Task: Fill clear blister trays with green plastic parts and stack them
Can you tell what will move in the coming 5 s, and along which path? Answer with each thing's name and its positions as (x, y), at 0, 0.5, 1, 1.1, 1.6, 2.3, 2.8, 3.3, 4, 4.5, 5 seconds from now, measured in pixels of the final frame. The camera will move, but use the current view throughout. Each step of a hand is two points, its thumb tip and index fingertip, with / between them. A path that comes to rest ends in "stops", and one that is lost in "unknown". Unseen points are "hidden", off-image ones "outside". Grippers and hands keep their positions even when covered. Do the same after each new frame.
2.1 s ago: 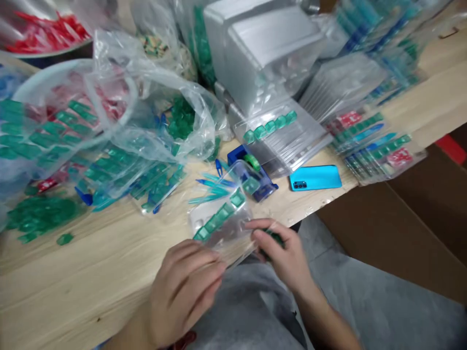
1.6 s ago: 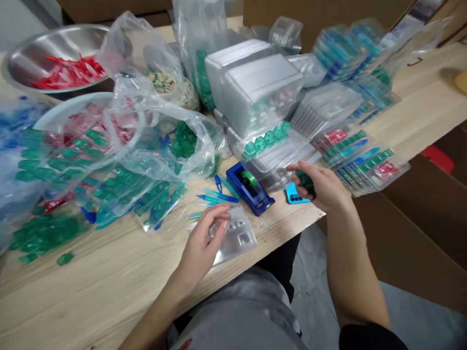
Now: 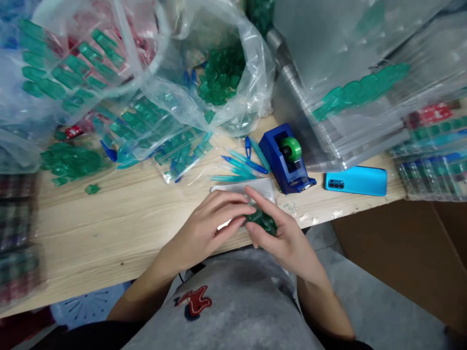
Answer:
handful of green plastic parts: (263, 221) (260, 224) (264, 229) (264, 229) (260, 231) (237, 237) (231, 214) (235, 213) (233, 212) (239, 213) (245, 213)
green plastic part: hidden hidden hidden (242, 222) (227, 225) (215, 220) (215, 201) hidden hidden hidden (218, 202)
green plastic part: hidden hidden hidden hidden hidden hidden hidden hidden (222, 202) (223, 224) (257, 204)
left hand: (240, 215)/(256, 211) (234, 218)/(241, 213) (233, 224)/(237, 222) (230, 225)/(236, 227) (222, 225)/(215, 223) (206, 222)/(205, 214) (195, 206)/(201, 203) (236, 221)/(234, 196) (221, 208)/(230, 189) (220, 224)/(236, 207) (218, 223)/(227, 210)
right hand: (245, 223)/(241, 189) (240, 225)/(240, 209) (238, 231)/(250, 224) (237, 232)/(250, 226) (234, 230)/(232, 220) (224, 226)/(218, 215) (216, 203)/(218, 198) (240, 182)/(207, 207) (237, 213)/(226, 197) (227, 225)/(226, 220) (256, 212)/(254, 204)

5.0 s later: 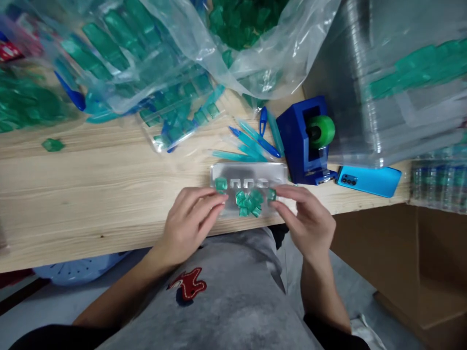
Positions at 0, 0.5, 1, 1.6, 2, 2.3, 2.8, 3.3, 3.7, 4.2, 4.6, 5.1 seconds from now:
green plastic part: (271, 194) (261, 182) stops
green plastic part: hidden hidden (236, 212) (242, 221) (249, 234) (275, 229) (271, 232) (263, 225) (276, 185) stops
left hand: (221, 208)/(235, 196) (218, 204)/(222, 197) (226, 219)/(231, 200) (239, 230)/(247, 228) (243, 234)/(243, 237) (245, 219)/(241, 221) (269, 233)/(258, 235) (261, 216)/(261, 206) (241, 211)/(249, 206) (232, 205)/(238, 195) (231, 203)/(233, 195) (230, 213)/(233, 208)
right hand: (268, 203)/(270, 194) (267, 187)/(260, 185) (243, 220)/(237, 210) (250, 228)/(241, 227) (256, 233)/(248, 237) (274, 226)/(281, 229) (273, 226)/(286, 222) (265, 233)/(260, 220) (280, 191)/(274, 178) (273, 201)/(267, 192) (256, 205)/(247, 199) (252, 219)/(246, 214)

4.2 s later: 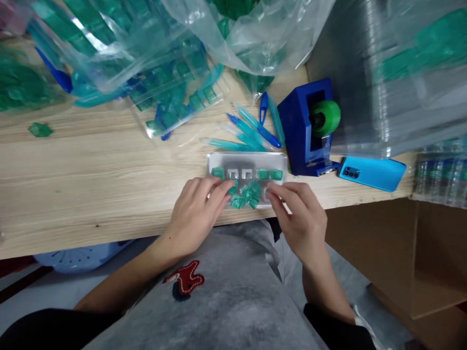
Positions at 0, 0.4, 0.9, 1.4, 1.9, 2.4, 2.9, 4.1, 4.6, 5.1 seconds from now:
green plastic part: hidden hidden (236, 201) (240, 204) (239, 208) (245, 198) (231, 173) stops
left hand: (229, 196)/(235, 186) (228, 194)/(230, 186) (226, 204)/(229, 198) (225, 208)/(235, 206) (222, 202)/(221, 208) (227, 201)/(230, 203) (234, 206)/(234, 197) (226, 205)/(233, 211) (230, 209)/(232, 212) (224, 208)/(233, 205)
right hand: (271, 193)/(265, 183) (254, 196)/(245, 190) (249, 210)/(243, 205) (243, 210)/(239, 210) (251, 207)/(252, 213) (247, 203)/(250, 192) (234, 179)/(221, 173) (242, 213)/(236, 207) (244, 214)/(236, 211) (233, 222)/(243, 195)

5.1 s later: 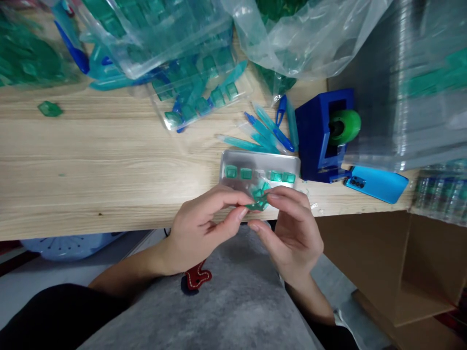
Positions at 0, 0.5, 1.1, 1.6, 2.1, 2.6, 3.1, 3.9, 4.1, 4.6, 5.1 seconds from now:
clear blister tray: (260, 180) (260, 180) (260, 180) (260, 180) (260, 180) (260, 180) (260, 180) (288, 192) (269, 139) hidden hidden
handful of green plastic parts: (261, 194) (261, 194) (261, 194) (261, 194) (274, 205) (266, 197) (335, 220) (322, 238) (308, 231) (295, 225) (300, 228)
green plastic part: (231, 171) (231, 171) (231, 171) (231, 171) (231, 171) (231, 171) (231, 171) (252, 173) hidden hidden hidden
green plastic part: (276, 176) (276, 176) (276, 176) (276, 176) (276, 176) (276, 176) (276, 176) (315, 179) hidden hidden hidden
green plastic part: (247, 173) (247, 173) (247, 173) (247, 173) (247, 173) (247, 173) (247, 173) (272, 174) hidden hidden hidden
green plastic part: (257, 203) (270, 180) (262, 176) (261, 176) (261, 176) (261, 176) (261, 176) (294, 177) hidden hidden hidden
left hand: (242, 207)/(253, 205) (241, 210)/(244, 215) (249, 221)/(246, 227) (248, 216)/(254, 212) (267, 210)/(281, 195) (248, 209)/(244, 209) (249, 206)/(242, 213) (258, 201)/(263, 209) unknown
right hand: (252, 222)/(271, 197) (273, 184)/(266, 175) (264, 180)/(250, 169) (271, 181)/(266, 161) (266, 208)/(260, 189) (262, 200)/(258, 189) (336, 216)/(325, 209) (329, 234)/(310, 223) (304, 220)/(292, 216) (294, 216)/(282, 210) (274, 235)/(281, 200)

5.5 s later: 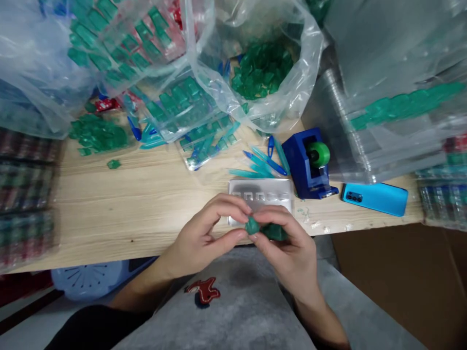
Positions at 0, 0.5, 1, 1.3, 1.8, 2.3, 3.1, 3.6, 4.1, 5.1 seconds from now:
handful of green plastic parts: (272, 231) (262, 230) (260, 224) (258, 212) (279, 205) (269, 210) (264, 205) hidden hidden hidden
green plastic part: (252, 227) (245, 228) (242, 230) (242, 217) (239, 203) (234, 196) stops
green plastic part: hidden hidden hidden hidden hidden hidden hidden (242, 212) (245, 198) (248, 198)
green plastic part: hidden hidden hidden hidden hidden hidden hidden (262, 215) (285, 210) (258, 196)
left hand: (243, 229)/(251, 218) (240, 224)/(241, 220) (235, 227)/(230, 231) (236, 221)/(237, 212) (240, 205)/(241, 200) (236, 203)/(241, 193) (256, 213)/(262, 197) (246, 212)/(246, 204) (256, 204)/(255, 196) (231, 197)/(238, 190)
right hand: (250, 229)/(251, 218) (244, 230)/(241, 224) (243, 225)/(247, 228) (243, 206)/(243, 211) (266, 198)/(264, 201) (254, 206)/(252, 198) (258, 215)/(261, 196) (256, 223)/(264, 207) (281, 216)/(288, 205) (261, 203)/(250, 195)

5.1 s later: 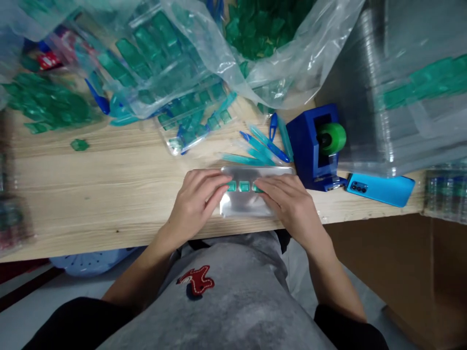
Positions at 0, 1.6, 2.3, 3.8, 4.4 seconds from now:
green plastic part: (257, 187) (266, 193) hidden hidden hidden
few green plastic parts: hidden hidden (278, 186) (272, 193) (277, 190)
right hand: (260, 194)/(247, 185) (331, 203)/(327, 191) (291, 207)/(288, 169) (306, 204)/(300, 203) (320, 207)/(318, 199)

